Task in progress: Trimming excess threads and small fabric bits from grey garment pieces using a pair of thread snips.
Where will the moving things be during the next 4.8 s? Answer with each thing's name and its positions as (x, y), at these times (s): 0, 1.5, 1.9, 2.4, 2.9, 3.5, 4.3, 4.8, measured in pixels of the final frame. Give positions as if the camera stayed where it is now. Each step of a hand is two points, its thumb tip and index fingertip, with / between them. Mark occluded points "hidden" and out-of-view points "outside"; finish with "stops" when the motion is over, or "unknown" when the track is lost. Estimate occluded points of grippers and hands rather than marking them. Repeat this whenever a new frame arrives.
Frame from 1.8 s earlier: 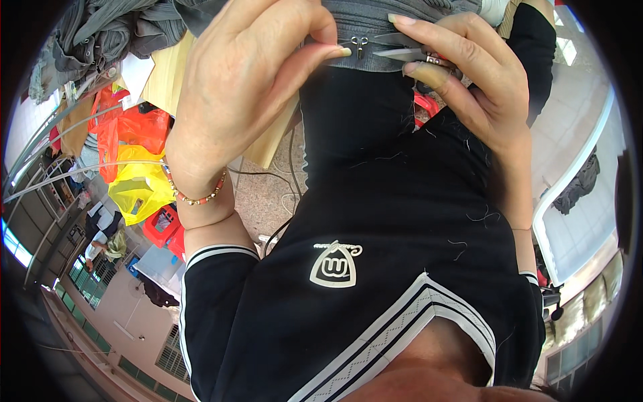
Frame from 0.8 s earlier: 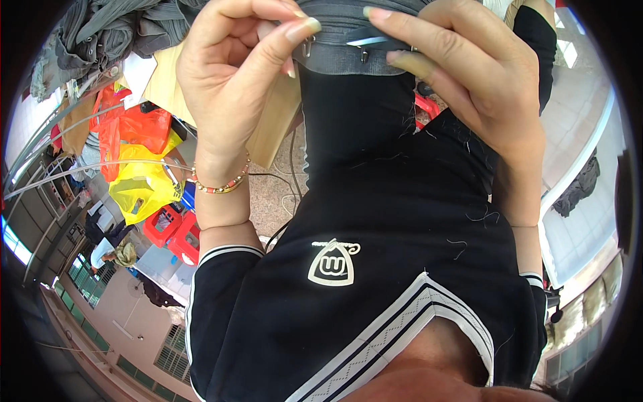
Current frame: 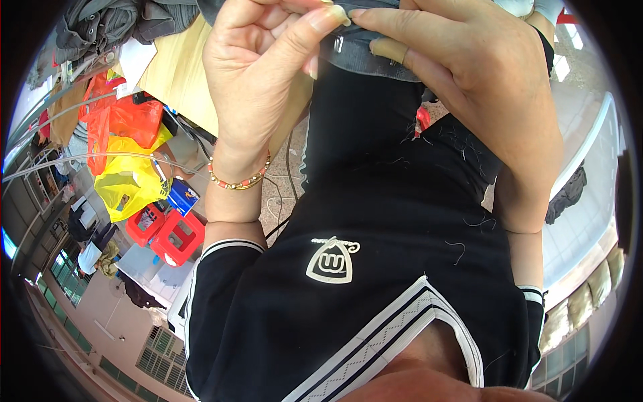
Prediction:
metal thread snips: (377, 33) (462, 71) (465, 72) (455, 68) (456, 71) hidden hidden (465, 15)
grey pleated garment with hooks: (352, 45) (399, 21) (393, 17) (401, 18) (401, 17) (386, 22) outside (386, 0)
left hand: (308, 20)/outside (372, 53)/(370, 37) (387, 48)/(387, 39) (389, 74)/(399, 66) (401, 86)/(404, 77) (331, 65)/(307, 51) (310, 26)/(306, 3) (335, 24)/(344, 6)
right hand: (398, 67)/(382, 22) (453, 86)/(456, 41) (451, 89)/(455, 42) (446, 86)/(445, 42) (449, 86)/(461, 55) outside unknown

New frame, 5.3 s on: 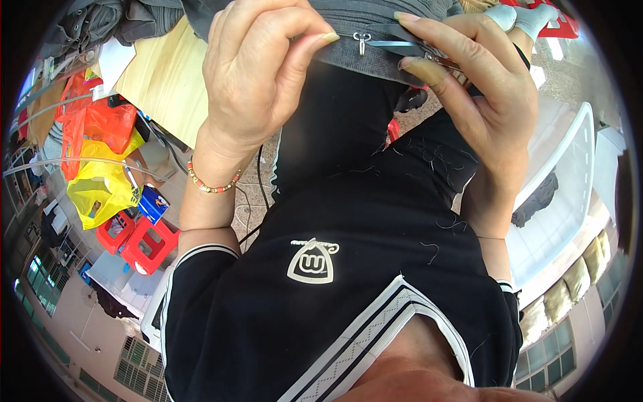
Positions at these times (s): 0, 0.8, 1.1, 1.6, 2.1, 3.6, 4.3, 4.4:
metal thread snips: (422, 47) (410, 46) (400, 46) (412, 30) (375, 11) (492, 52) (437, 65) (436, 65)
grey pleated garment with hooks: (364, 18) (358, 16) (355, 15) (338, 18) (333, 24) (415, 33) (391, 21) (391, 21)
left hand: (311, 32)/(313, 20) (314, 30)/(320, 23) (319, 31)/(321, 23) (274, 23)/(285, 14) (277, 23)/(291, 12) (364, 54)/(384, 20) (373, 47)/(371, 38) (372, 45)/(370, 38)
right hand: (418, 69)/(406, 24) (404, 67)/(387, 22) (399, 68)/(395, 26) (397, 59)/(396, 12) (379, 30)/outside (463, 62)/(464, 19) (427, 84)/(428, 34) (426, 82)/(426, 34)

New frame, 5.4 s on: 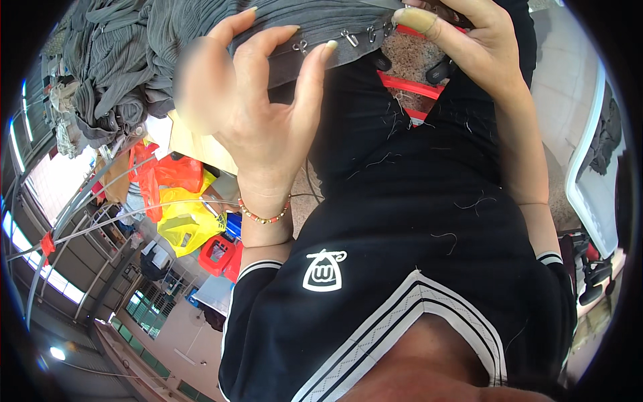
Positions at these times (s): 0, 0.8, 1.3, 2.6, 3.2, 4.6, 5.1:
metal thread snips: (427, 6) (389, 38) (387, 35) (342, 38) hidden (373, 13) (350, 10)
grey pleated garment with hooks: (316, 18) (328, 14) (329, 16) (295, 29) (304, 22) (293, 26) (283, 28)
left hand: (319, 49)/(291, 33) (328, 55)/(322, 48) (329, 57)/(321, 51) (248, 43)/(252, 26) (225, 45)/(222, 48) (259, 53)/(255, 46) (260, 55)/(255, 44)
right hand: (399, 21)/outside (392, 58)/(365, 18) (389, 53)/(366, 22) (339, 52)/(314, 27) outside (364, 37)/(327, 3) (347, 38)/(305, 1)

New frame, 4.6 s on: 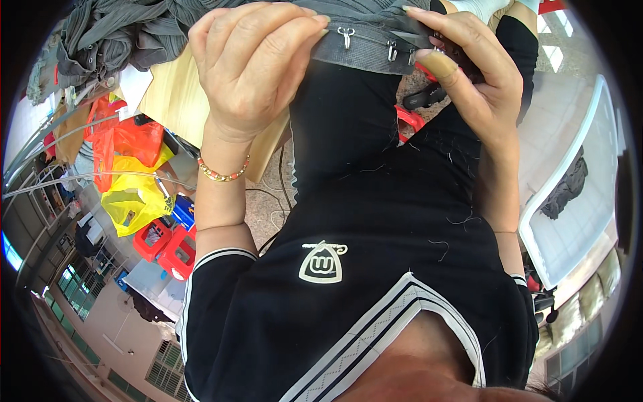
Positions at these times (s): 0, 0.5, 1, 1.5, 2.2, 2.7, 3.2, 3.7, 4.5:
metal thread snips: (442, 43) (427, 32) (394, 40) (409, 37) (391, 34) (472, 15) (454, 41) (413, 50) (391, 40)
grey pleated garment with hooks: (360, 18) (353, 15) (339, 13) (353, 9) (353, 3) (382, 14) (387, 13) (364, 15) (337, 34)
left hand: (307, 28)/(315, 19) (309, 30)/(319, 16) (291, 24)/(301, 13) (311, 33)/(321, 19) (316, 23)/(319, 15) (361, 62)/(348, 28) (348, 29)/(348, 21) (311, 19)/(320, 16) (366, 4)/(358, 11)
right hand: (421, 58)/(408, 15) (407, 52)/(393, 4) (388, 58)/(356, 14) (402, 58)/(378, 12) (388, 53)/(361, 10) (455, 34)/outside (436, 58)/(430, 10) (406, 74)/(386, 25) (388, 58)/(367, 17)

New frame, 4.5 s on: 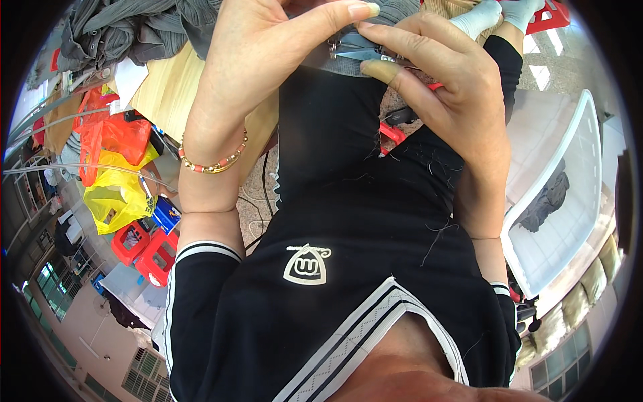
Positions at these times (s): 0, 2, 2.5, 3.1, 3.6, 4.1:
metal thread snips: (382, 52) (437, 42) (444, 62) (438, 68) (445, 69) (436, 66)
grey pleated garment with hooks: (337, 40) (388, 32) (351, 32) (376, 35) (384, 9) (385, 58)
left hand: (365, 16)/(358, 22) (365, 14)/outside (304, 21)/outside (362, 53)/(372, 44) (386, 36)/(386, 30) (392, 30)/(390, 23)
right hand: (378, 68)/(362, 29) (435, 59)/(431, 35) (446, 91)/(456, 63) (422, 80)/(423, 48) (430, 84)/(438, 45) (426, 76)/(428, 42)

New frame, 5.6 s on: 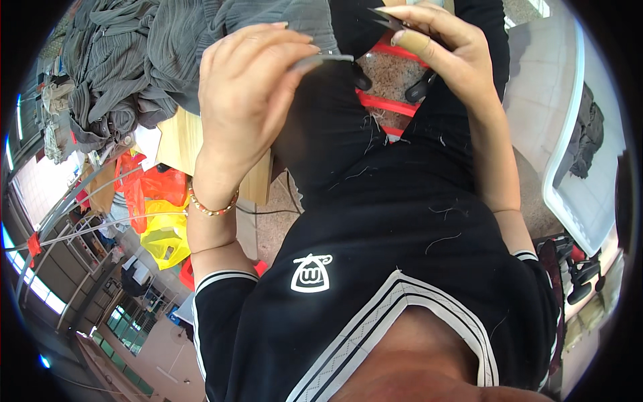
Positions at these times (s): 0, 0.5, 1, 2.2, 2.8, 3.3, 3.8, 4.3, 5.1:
metal thread snips: (404, 24) outside outside (351, 0) (339, 4) outside outside (361, 5) outside
grey pleated garment with hooks: (286, 14) outside (313, 5) (292, 13) (291, 20) (308, 6) (319, 4) (293, 22) (294, 29)
left hand: (293, 68)/(303, 48) outside outside (235, 13)/outside (244, 11)/outside outside (257, 5)/outside (246, 6)/outside (260, 7)/outside
right hand: (394, 39)/(382, 15) (368, 23)/outside (362, 12)/outside (332, 32)/outside (329, 32)/outside outside outside (343, 36)/outside outside

